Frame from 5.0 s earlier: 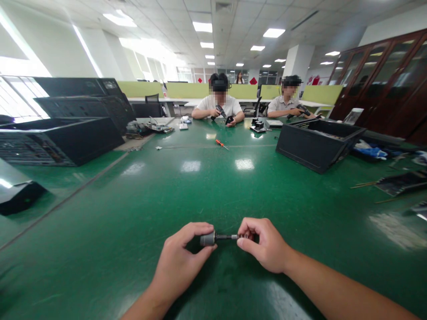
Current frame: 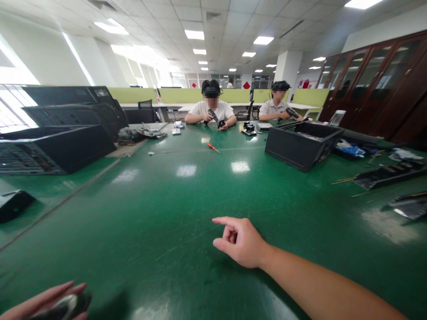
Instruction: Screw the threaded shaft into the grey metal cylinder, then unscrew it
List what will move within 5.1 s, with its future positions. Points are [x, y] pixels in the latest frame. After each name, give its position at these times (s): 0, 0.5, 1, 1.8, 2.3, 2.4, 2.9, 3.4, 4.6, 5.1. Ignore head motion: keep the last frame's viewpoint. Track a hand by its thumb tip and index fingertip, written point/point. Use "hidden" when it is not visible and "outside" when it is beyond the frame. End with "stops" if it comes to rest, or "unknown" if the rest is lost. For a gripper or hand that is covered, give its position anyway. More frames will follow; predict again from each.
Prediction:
threaded metal shaft: hidden [215, 229] [224, 236] stops
right hand: [214, 245]/[211, 223] [218, 247]/[214, 226] [219, 247]/[217, 242] [217, 246]/[216, 244] stops

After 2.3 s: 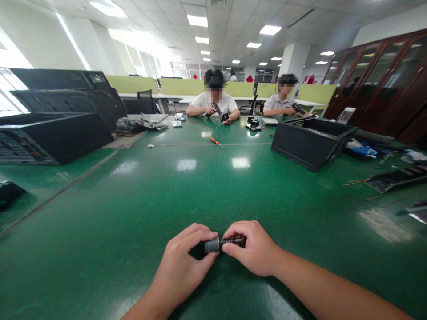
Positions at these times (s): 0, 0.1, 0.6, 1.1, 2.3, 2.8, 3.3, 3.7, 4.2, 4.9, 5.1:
grey metal cylinder: [211, 245] [212, 246] [211, 246] [211, 246] [210, 245] [209, 244] [208, 243] [207, 243] [206, 242] stops
left hand: [213, 246]/[219, 240] [213, 246]/[218, 240] [213, 246]/[219, 240] [213, 246]/[219, 240] [212, 245]/[217, 240] [211, 244]/[217, 239] [210, 243]/[215, 239] [209, 243]/[214, 238] stops

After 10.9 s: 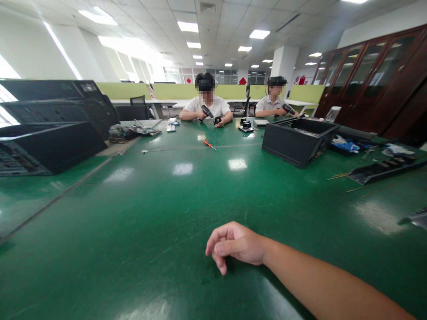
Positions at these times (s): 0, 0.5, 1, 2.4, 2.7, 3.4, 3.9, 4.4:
grey metal cylinder: hidden hidden [168, 256] [200, 245] stops
threaded metal shaft: hidden hidden [178, 252] [220, 238] stops
right hand: [213, 252]/[208, 256] [212, 256]/[207, 258] [212, 255]/[208, 239] [213, 247]/[210, 243] stops

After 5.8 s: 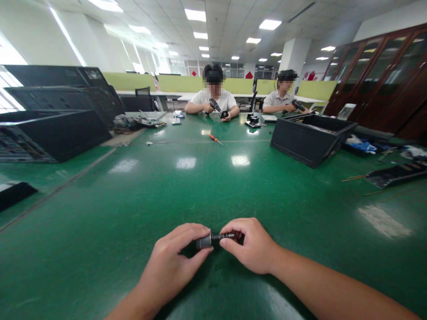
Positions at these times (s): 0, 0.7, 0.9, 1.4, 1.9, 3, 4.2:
grey metal cylinder: [204, 241] [203, 240] [203, 240] [201, 239] [200, 238] [197, 237] [195, 234]
left hand: [206, 243]/[210, 235] [206, 244]/[209, 235] [206, 243]/[208, 234] [204, 243]/[207, 233] [204, 241]/[206, 232] [202, 240]/[204, 230] [201, 238]/[202, 227]
right hand: [222, 244]/[220, 244] [222, 242]/[220, 243] [224, 241]/[220, 242] [223, 241]/[220, 242] [224, 240]/[221, 241] [224, 236]/[222, 237] [226, 236]/[224, 236]

